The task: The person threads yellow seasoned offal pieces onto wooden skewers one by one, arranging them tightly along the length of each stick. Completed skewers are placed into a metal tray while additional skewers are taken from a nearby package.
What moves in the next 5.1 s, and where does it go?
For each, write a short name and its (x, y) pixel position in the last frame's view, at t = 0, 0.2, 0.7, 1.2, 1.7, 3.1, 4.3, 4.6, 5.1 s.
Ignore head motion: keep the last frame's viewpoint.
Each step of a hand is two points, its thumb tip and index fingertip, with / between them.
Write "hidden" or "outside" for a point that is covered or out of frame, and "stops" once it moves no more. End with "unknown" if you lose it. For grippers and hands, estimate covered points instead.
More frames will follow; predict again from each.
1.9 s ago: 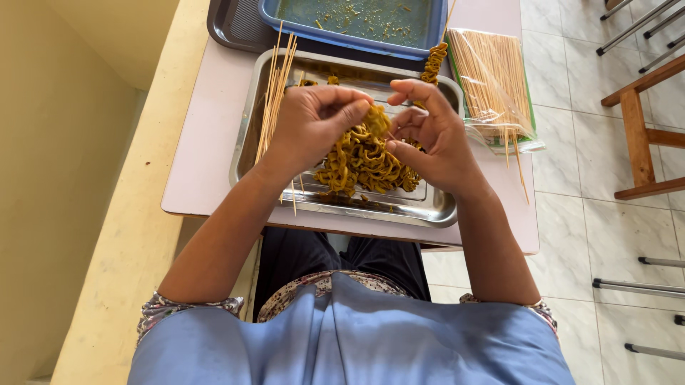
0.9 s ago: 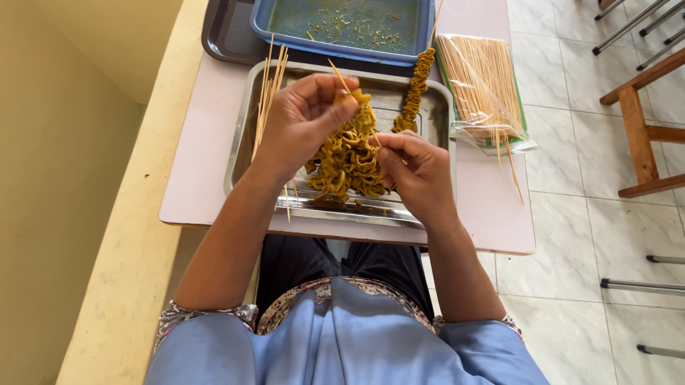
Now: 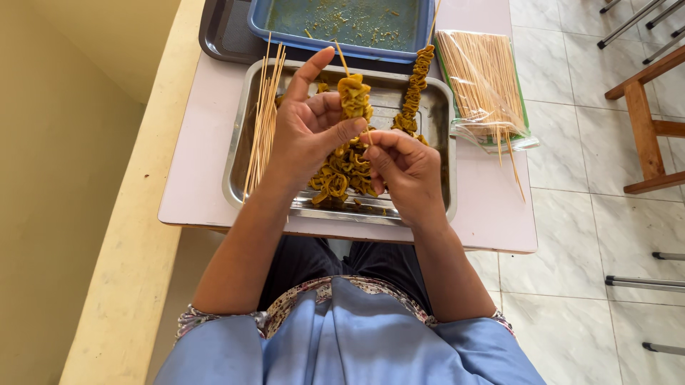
wooden skewer threaded with yellow offal: (359, 110) (358, 109) (349, 116) (348, 130) (343, 150) (337, 124) (344, 125) stops
left hand: (363, 123)/(328, 49) (361, 126)/(319, 50) (355, 131)/(314, 64) (353, 138)/(308, 78) (344, 142)/(320, 101) (351, 128)/(328, 69) (347, 124)/(313, 64) (352, 132)/(312, 67) (344, 127)/(305, 65)
right hand: (371, 150)/(364, 139) (370, 151)/(360, 142) (367, 161)/(360, 149) (368, 171)/(361, 165) (368, 183)/(359, 177) (367, 158)/(356, 156) (369, 159)/(359, 159) stops

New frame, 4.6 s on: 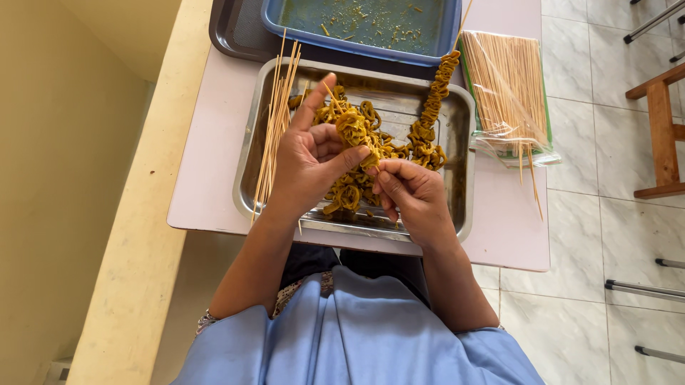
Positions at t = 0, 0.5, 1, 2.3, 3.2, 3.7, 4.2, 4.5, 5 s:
wooden skewer threaded with yellow offal: (361, 142) (361, 141) (362, 144) (364, 144) (403, 153) (421, 165) (433, 164) (429, 164) (426, 168)
left hand: (367, 152)/(328, 77) (359, 146)/(320, 74) (357, 142)/(319, 65) (365, 155)/(336, 77) (375, 156)/(383, 159) (369, 166)/(372, 159) (364, 166)/(358, 158) (360, 164)/(355, 157) (371, 174)/(369, 163)
right hand: (383, 174)/(372, 173) (383, 175)/(374, 172) (387, 176)/(378, 170) (385, 176)/(376, 173) (415, 169)/(400, 140) (399, 173)/(418, 164) (404, 158)/(436, 158) (402, 159)/(435, 161) (397, 157)/(432, 166)

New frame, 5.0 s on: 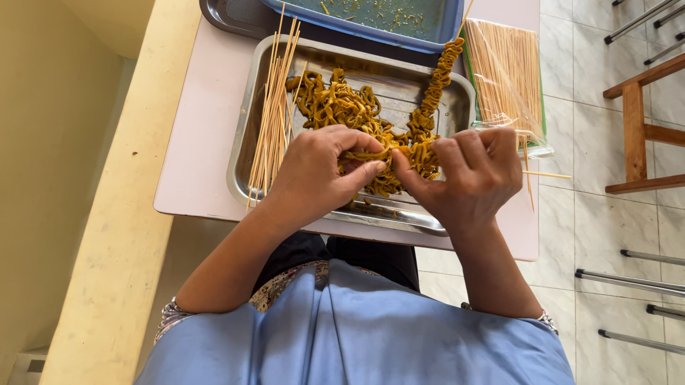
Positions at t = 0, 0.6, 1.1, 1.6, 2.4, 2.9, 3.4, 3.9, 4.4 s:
left hand: (377, 164)/(374, 152) (370, 153)/(374, 143) (372, 156)/(376, 145) (379, 168)/(386, 157) (377, 174)/(399, 139) (372, 173)/(379, 163) (373, 168)/(375, 161) (372, 172)/(372, 158) (370, 169)/(383, 150)
right hand: (402, 148)/(438, 158) (409, 147)/(442, 153) (408, 155)/(443, 156) (407, 163)/(428, 162) (395, 172)/(411, 163) (407, 167)/(431, 153) (399, 158)/(431, 154) (396, 163)/(420, 156) (398, 161)/(422, 154)

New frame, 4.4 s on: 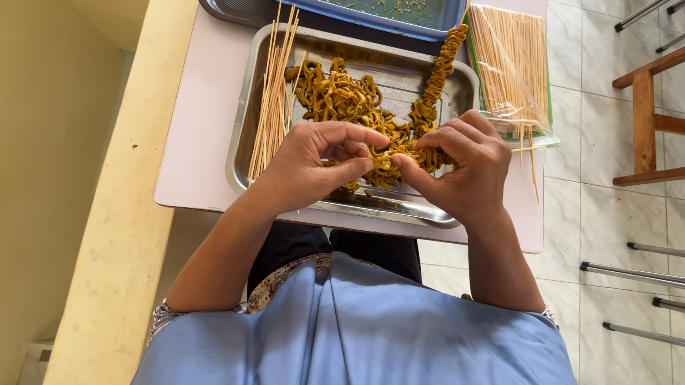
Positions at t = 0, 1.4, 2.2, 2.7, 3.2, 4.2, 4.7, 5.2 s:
left hand: (369, 164)/(382, 144) (356, 163)/(372, 120) (364, 163)/(386, 121) (358, 152)/(367, 118) (357, 157)/(379, 112) (363, 151)/(369, 145) (371, 158)/(382, 145) (379, 162)/(392, 139)
right hand: (397, 155)/(421, 148) (390, 159)/(408, 144) (383, 153)/(407, 146) (400, 141)/(423, 139) (396, 144)/(418, 140) (390, 154)/(405, 146) (391, 157)/(400, 151) (385, 156)/(399, 149)

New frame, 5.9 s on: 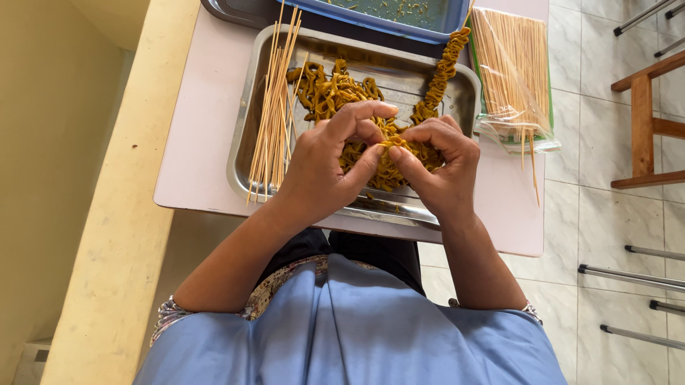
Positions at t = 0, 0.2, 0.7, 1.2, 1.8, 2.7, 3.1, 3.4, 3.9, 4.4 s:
wooden skewer threaded with yellow offal: (422, 153) (420, 155) (420, 156) (421, 159) (423, 159) (422, 157) (419, 159) (419, 160) (407, 152) (353, 129)
left hand: (380, 148)/(387, 107) (379, 159)/(387, 104) (372, 150)/(383, 119) (363, 151)/(364, 106) (357, 149)/(350, 112) (362, 150)/(373, 133) (366, 145)/(371, 123) (369, 148)/(370, 135) (376, 152)/(382, 132) (314, 94)/(318, 76)
right hand: (393, 151)/(402, 144) (388, 154)/(399, 148) (386, 152)/(396, 132) (393, 152)/(404, 143) (391, 156)/(405, 146) (393, 149)/(402, 138) (392, 152)/(401, 143) (390, 156)/(400, 145) (388, 151)/(387, 151) (376, 160)/(373, 137)

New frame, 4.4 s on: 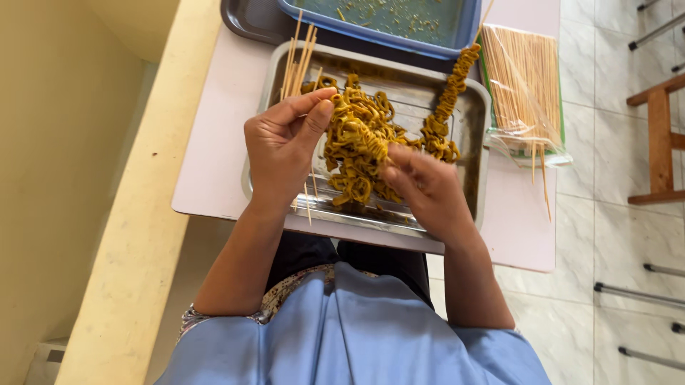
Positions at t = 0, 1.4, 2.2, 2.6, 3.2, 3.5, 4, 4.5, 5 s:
wooden skewer threaded with yellow offal: (366, 140) (358, 122) (345, 126) (344, 128) (342, 129) (346, 129) stops
left hand: (330, 107)/(333, 90) (367, 150)/(336, 83) (352, 134)/(320, 72) (340, 123)/(309, 68) (342, 138)/(314, 68) (348, 142)/(317, 66) (353, 143)/(320, 75) (337, 131)/(325, 84) (345, 139)/(329, 82)
right hand: (388, 170)/(385, 148) (376, 173)/(361, 168) (374, 177)/(368, 171) (372, 178)/(368, 172) (375, 178)/(370, 170) (379, 175)/(376, 169) (380, 174)/(377, 168) (382, 180)/(377, 174) (382, 175)/(379, 169)

